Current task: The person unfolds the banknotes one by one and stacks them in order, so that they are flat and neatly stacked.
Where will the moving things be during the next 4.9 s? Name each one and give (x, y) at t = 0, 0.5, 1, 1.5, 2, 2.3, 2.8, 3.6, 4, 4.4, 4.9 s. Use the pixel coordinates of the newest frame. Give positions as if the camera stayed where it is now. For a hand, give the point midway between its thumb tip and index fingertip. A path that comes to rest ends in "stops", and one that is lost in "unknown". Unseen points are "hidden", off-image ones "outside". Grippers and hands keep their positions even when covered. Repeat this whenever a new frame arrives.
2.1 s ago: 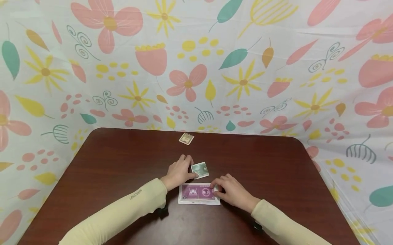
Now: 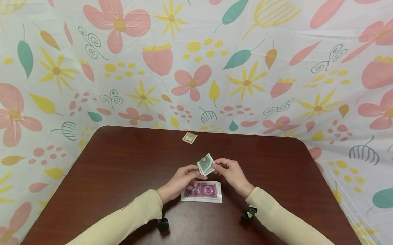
green banknote: (206, 165) (206, 169) (204, 169) (204, 171) (203, 177) (204, 180) (203, 182) (201, 189) stops
left hand: (209, 172) (205, 171) (198, 165) (195, 165) (193, 171) (195, 180) (195, 182) (194, 188) (194, 189) (194, 189) (197, 153)
right hand: (218, 165) (217, 167) (220, 170) (222, 172) (222, 173) (223, 173) (223, 181) (221, 188) (220, 189) (220, 192) (220, 192)

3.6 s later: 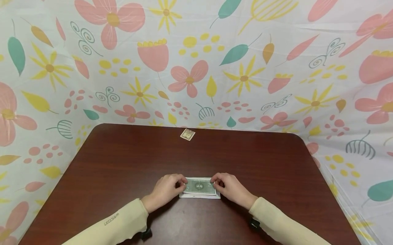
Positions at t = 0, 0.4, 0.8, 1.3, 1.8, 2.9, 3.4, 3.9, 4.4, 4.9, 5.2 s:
tan banknote: (187, 134) (187, 134) (187, 134) (187, 134) (188, 135) (186, 141) (186, 148) (194, 156) (199, 166) (199, 171) (198, 172)
left hand: (192, 185) (192, 186) (192, 186) (195, 150) (196, 131) (191, 138) (188, 144) (195, 154) (199, 166) (200, 173) (199, 174)
right hand: (219, 184) (218, 185) (218, 188) (218, 189) (219, 190) (218, 189) (219, 188) (218, 186) (218, 168) (213, 166) (212, 169)

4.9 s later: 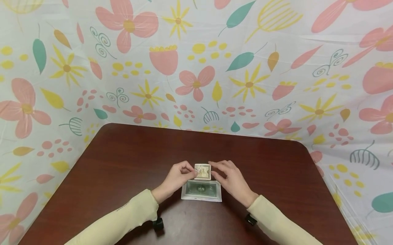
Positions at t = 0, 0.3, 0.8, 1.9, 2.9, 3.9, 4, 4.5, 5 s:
tan banknote: (203, 171) (202, 173) (205, 175) (208, 176) (204, 174) (203, 178) (203, 179) (202, 183) (201, 187)
left hand: (203, 174) (202, 175) (204, 173) (210, 170) (199, 168) (198, 176) (197, 176) (196, 182) (196, 184)
right hand: (216, 169) (215, 171) (217, 172) (219, 168) (224, 170) (223, 176) (223, 176) (221, 181) (220, 184)

